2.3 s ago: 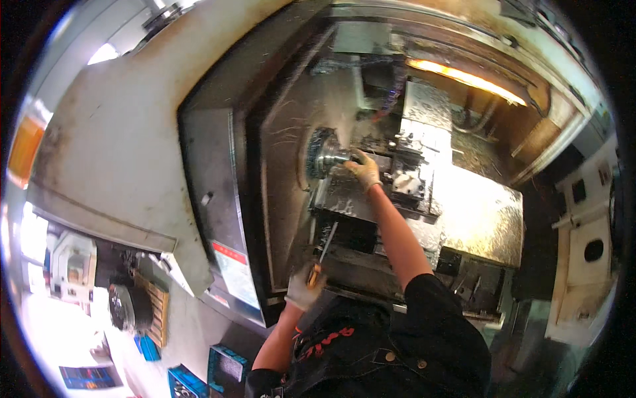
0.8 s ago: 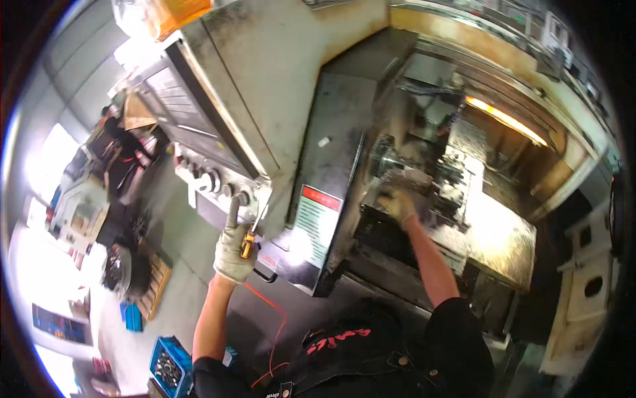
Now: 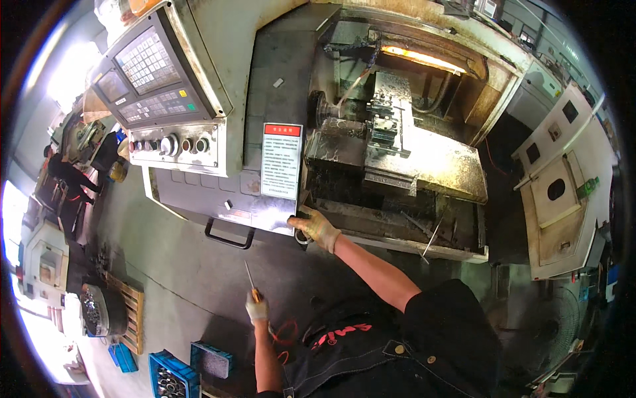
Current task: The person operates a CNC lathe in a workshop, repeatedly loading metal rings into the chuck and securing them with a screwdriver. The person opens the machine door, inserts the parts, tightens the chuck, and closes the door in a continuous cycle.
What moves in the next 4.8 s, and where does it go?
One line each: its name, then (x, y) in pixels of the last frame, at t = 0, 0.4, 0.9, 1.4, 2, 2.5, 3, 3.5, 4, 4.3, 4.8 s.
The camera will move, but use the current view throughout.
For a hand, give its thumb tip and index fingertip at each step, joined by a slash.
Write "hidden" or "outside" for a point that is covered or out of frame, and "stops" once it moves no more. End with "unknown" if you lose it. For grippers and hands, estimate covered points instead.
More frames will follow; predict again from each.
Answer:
orange-handled screwdriver: (253, 288) (285, 346) (299, 348) (298, 378) (309, 389) (324, 382) (323, 366) (310, 366) (327, 378) (355, 369) (364, 365)
dark grey sliding lathe door with bright warning label: (260, 139) (308, 143) (331, 150) (331, 150) (331, 150) hidden hidden hidden hidden hidden hidden
metal ring: (302, 237) (372, 253) (417, 281) (307, 303) (226, 387) outside (188, 389) hidden hidden hidden hidden
metal ring: hidden hidden hidden hidden hidden hidden hidden (178, 392) outside outside outside
left hand: (259, 297)/(256, 296) (289, 355)/(285, 352) (307, 356)/(301, 352) (308, 383)/(304, 383) (320, 388)/(318, 388) (327, 373)/(331, 375) (314, 360)/(324, 366) (306, 358)/(314, 360) (325, 372)/(332, 372) (349, 365)/(355, 365) (366, 357)/(370, 359)
right hand: (288, 223)/(291, 212) (356, 241)/(353, 228) (415, 270)/(412, 272) (309, 299)/(301, 300) (222, 390)/(225, 389) outside (188, 391)/(186, 388) (174, 394)/(176, 396) outside outside outside

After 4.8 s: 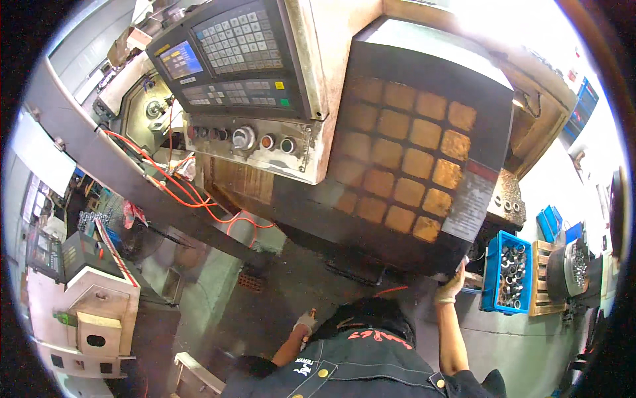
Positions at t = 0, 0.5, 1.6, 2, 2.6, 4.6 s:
orange-handled screwdriver: (313, 312) (316, 308) (377, 202) (380, 189) (385, 183) (400, 167)
black sliding lathe door with amber grid window: (397, 159) (357, 147) (359, 84) stops
metal ring: (465, 261) (391, 236) (396, 132) (397, 129) (386, 139) (385, 152)
left hand: (310, 323)/(306, 316) (323, 316)/(318, 311) (382, 211)/(373, 208) (385, 198)/(377, 195) (388, 193)/(378, 191) (403, 178)/(397, 176)
right hand: (457, 261)/(452, 250) (383, 239)/(378, 235) (383, 128)/(385, 130) (386, 126)/(386, 130) (385, 130)/(382, 131) (384, 152)/(382, 154)

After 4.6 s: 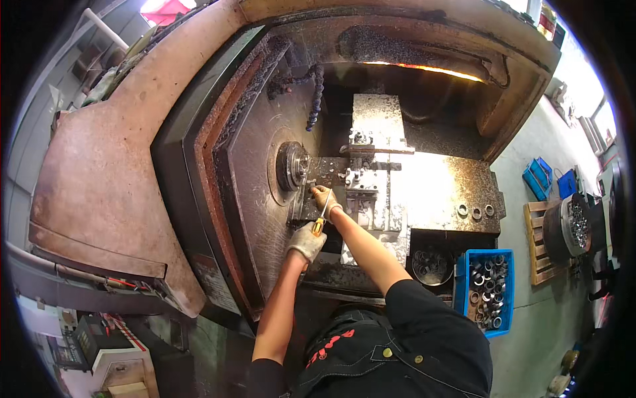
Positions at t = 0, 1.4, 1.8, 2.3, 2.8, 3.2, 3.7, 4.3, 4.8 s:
orange-handled screwdriver: (321, 219) (302, 230) (306, 266) (217, 352) (172, 319) (168, 321) (163, 310) (182, 305) (202, 339)
black sliding lathe door with amber grid window: (184, 204) (184, 204) (184, 204) (184, 204) (184, 204) (184, 204) (184, 204) (190, 250) (211, 299)
metal ring: (313, 187) (306, 168) (305, 165) (309, 163) (305, 167) (307, 168) (300, 168) stops
metal ring: hidden hidden (313, 164) hidden hidden hidden hidden (268, 339) (277, 342)
left hand: (325, 234)/(320, 229) (305, 243)/(296, 241) (311, 276)/(305, 270) (235, 353)/(220, 340) (180, 322)/(167, 304) (178, 322)/(160, 306) (173, 322)/(160, 306) (185, 311)/(171, 295) (222, 347)/(212, 324)
right hand: (312, 187)/(312, 187) (304, 171)/(304, 169) (305, 168)/(308, 160) (307, 166)/(308, 160) (306, 167)/(309, 160) (305, 168)/(307, 166) (302, 187)/(301, 179) (257, 335)/(263, 313) (266, 340)/(275, 319)

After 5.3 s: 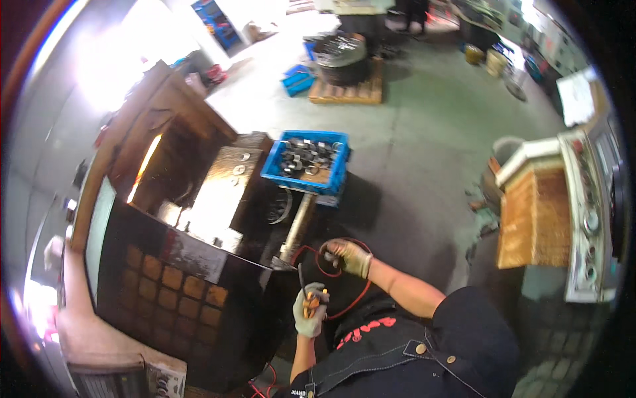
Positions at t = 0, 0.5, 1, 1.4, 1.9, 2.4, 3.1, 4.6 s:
orange-handled screwdriver: (305, 297) (403, 271) (404, 315) (394, 346) (407, 378) (416, 389) (459, 278) (450, 307)
dark grey sliding lathe door with bright warning label: (537, 328) (537, 328) (537, 328) (537, 328) (537, 328) (537, 328) (559, 359) (574, 317)
metal ring: (331, 256) (442, 253) (450, 321) (430, 360) (421, 385) outside hidden (492, 365)
left hand: (324, 309)/(320, 292) (394, 284)/(398, 276) (390, 321)/(396, 314) (382, 344)/(388, 340) (398, 376)/(401, 370) (408, 382)/(417, 382) (449, 296)/(457, 289) (438, 315)/(447, 312)
right hand: (328, 248)/(324, 249) (450, 248)/(443, 252) (458, 325)/(451, 319) (437, 362)/(435, 355) (425, 390)/(424, 386) outside outside (493, 365)/(490, 361)

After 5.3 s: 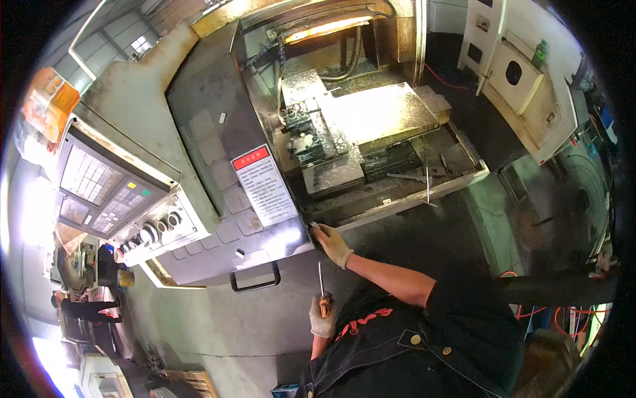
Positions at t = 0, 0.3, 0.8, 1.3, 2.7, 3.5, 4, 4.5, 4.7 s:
right hand: (313, 228)/(311, 233) (317, 227)/(314, 231) (314, 230)/(311, 233) (313, 232)/(310, 234) (313, 232)/(311, 235) (314, 231)/(309, 232) (321, 222)/(316, 219) (319, 225)/(314, 222) (316, 226)/(312, 226)

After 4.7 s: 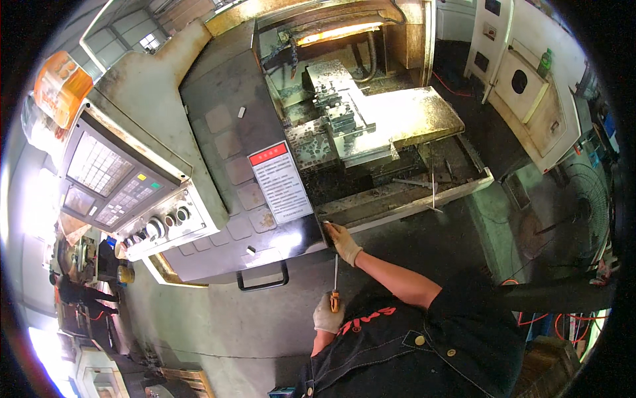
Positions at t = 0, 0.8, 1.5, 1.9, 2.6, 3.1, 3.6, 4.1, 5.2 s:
orange-handled screwdriver: (335, 292) (333, 300) (329, 254) (320, 229) (323, 218) (300, 176) (294, 155) (295, 152) (313, 243)
dark grey sliding lathe door with bright warning label: (233, 161) (214, 173) (212, 121) stops
metal ring: hidden hidden (289, 117) (289, 117) (289, 117) (291, 119) (300, 123) (304, 120) hidden
metal ring: (327, 225) (306, 231) (314, 159) (317, 174) (320, 160) (295, 124) stops
left hand: (343, 301)/(334, 294) (339, 306)/(333, 297) (338, 260)/(329, 254) (327, 236)/(319, 241) (327, 226)/(323, 231) (309, 179)/(301, 183) (300, 164)/(293, 170) (302, 161)/(295, 167) (315, 241)/(309, 231)
right hand: (325, 226)/(321, 226) (310, 230)/(310, 226) (312, 161)/(317, 160) (318, 174)/(322, 176) (324, 159)/(316, 161) (284, 126)/(291, 123) (294, 128)/(295, 131) (298, 125)/(297, 126) (292, 130)/(293, 125)

